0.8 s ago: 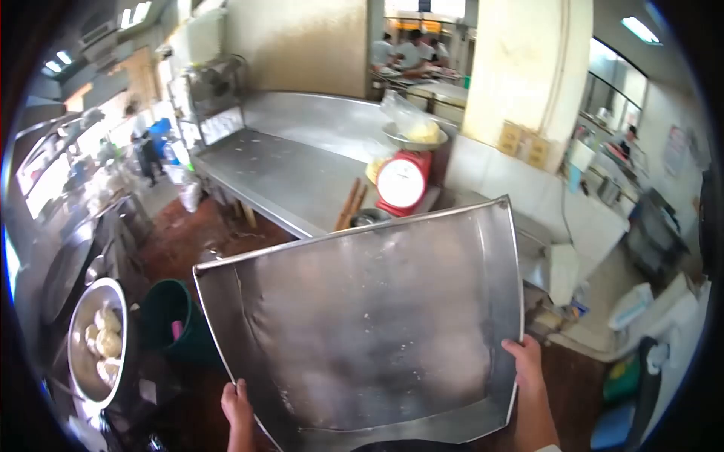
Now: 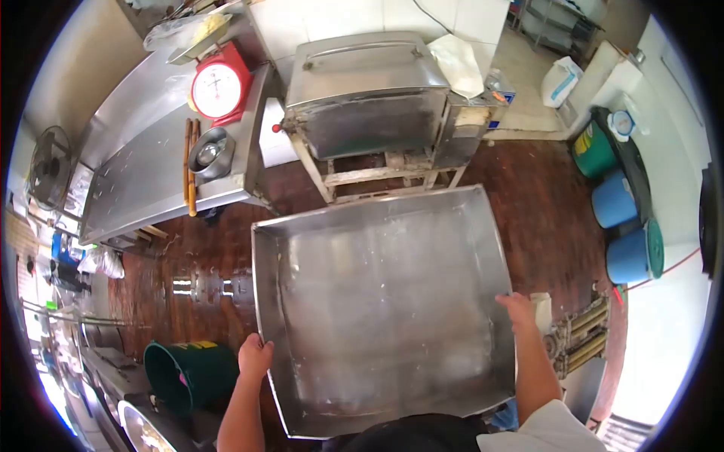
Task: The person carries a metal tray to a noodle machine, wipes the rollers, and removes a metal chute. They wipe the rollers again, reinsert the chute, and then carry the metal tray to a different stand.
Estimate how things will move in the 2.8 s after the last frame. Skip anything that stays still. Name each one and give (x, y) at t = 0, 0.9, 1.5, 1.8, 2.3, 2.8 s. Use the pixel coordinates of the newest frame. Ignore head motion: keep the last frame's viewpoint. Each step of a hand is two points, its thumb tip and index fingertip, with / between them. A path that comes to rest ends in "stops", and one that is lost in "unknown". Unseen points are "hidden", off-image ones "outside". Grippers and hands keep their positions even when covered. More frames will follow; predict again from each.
large rectangular metal tray: (382, 311) (390, 277) (391, 247) stops
left hand: (268, 338)/(259, 347) (309, 263)/(303, 264) (327, 261)/(322, 263) (328, 263)/(323, 264) (347, 302)/(339, 299) (338, 328)/(339, 332)
right hand: (500, 293)/(504, 297) (475, 270)/(483, 272) (456, 249)/(463, 250) (452, 248)/(456, 249) (444, 306)/(450, 310) (505, 244)/(504, 246)

